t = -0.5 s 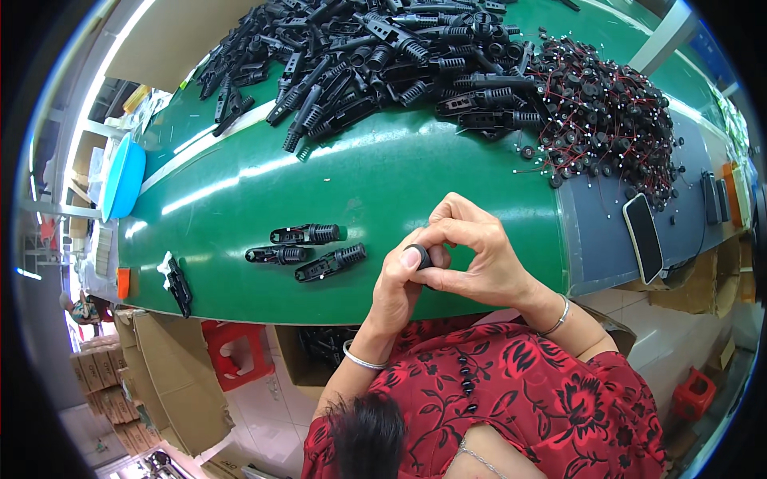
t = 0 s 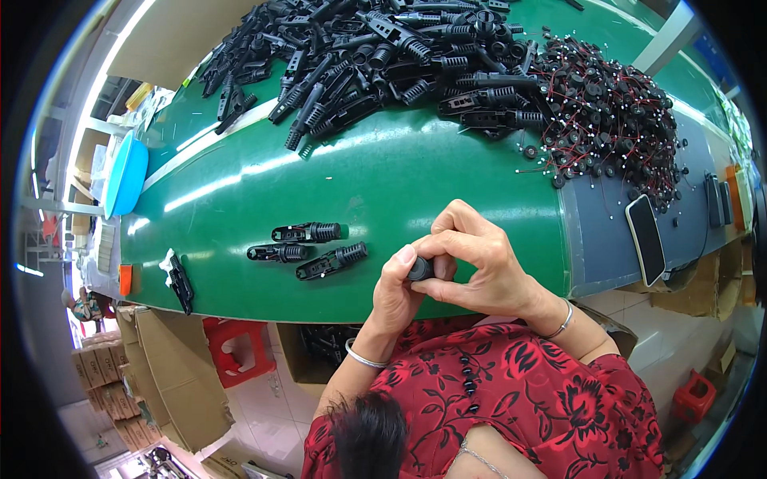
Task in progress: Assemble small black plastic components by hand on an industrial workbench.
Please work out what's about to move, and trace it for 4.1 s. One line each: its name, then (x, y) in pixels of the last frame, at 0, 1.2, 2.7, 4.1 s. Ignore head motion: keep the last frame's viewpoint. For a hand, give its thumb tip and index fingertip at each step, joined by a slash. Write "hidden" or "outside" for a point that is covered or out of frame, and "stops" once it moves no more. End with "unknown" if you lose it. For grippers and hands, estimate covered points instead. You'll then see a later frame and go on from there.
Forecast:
black ribbed plastic housing: (417, 269) hidden (331, 205) (331, 205)
round black cap with wires: (419, 268) hidden hidden (362, 216)
black ribbed plastic housing: hidden hidden (424, 226) (453, 235)
round black cap with wires: hidden hidden (564, 183) (495, 210)
left hand: (401, 247)/(438, 272) (451, 291)/(455, 284) (422, 253)/(418, 222) (492, 230)/(484, 229)
right hand: (423, 286)/(425, 258) (446, 301)/(438, 282) (557, 190)/(559, 179) (508, 212)/(489, 208)

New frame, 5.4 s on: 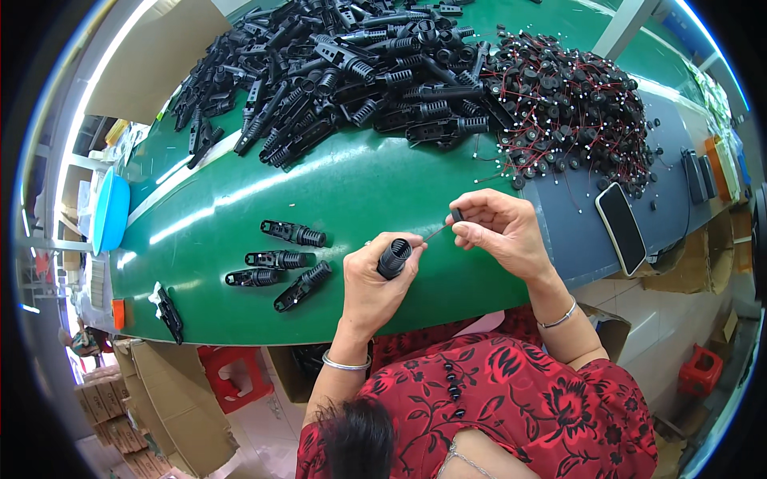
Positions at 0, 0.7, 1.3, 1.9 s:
black ribbed plastic housing: (393, 259) (396, 260) (397, 287) (404, 282)
round black cap with wires: (457, 216) (480, 210) (430, 295) (417, 282)
left hand: (420, 250)/(416, 243) (426, 254)/(414, 226) (424, 268)/(418, 250) (424, 268)/(414, 252)
right hand: (458, 228)/(453, 209) (474, 230)/(474, 197) (428, 309)/(420, 275) (422, 297)/(416, 270)

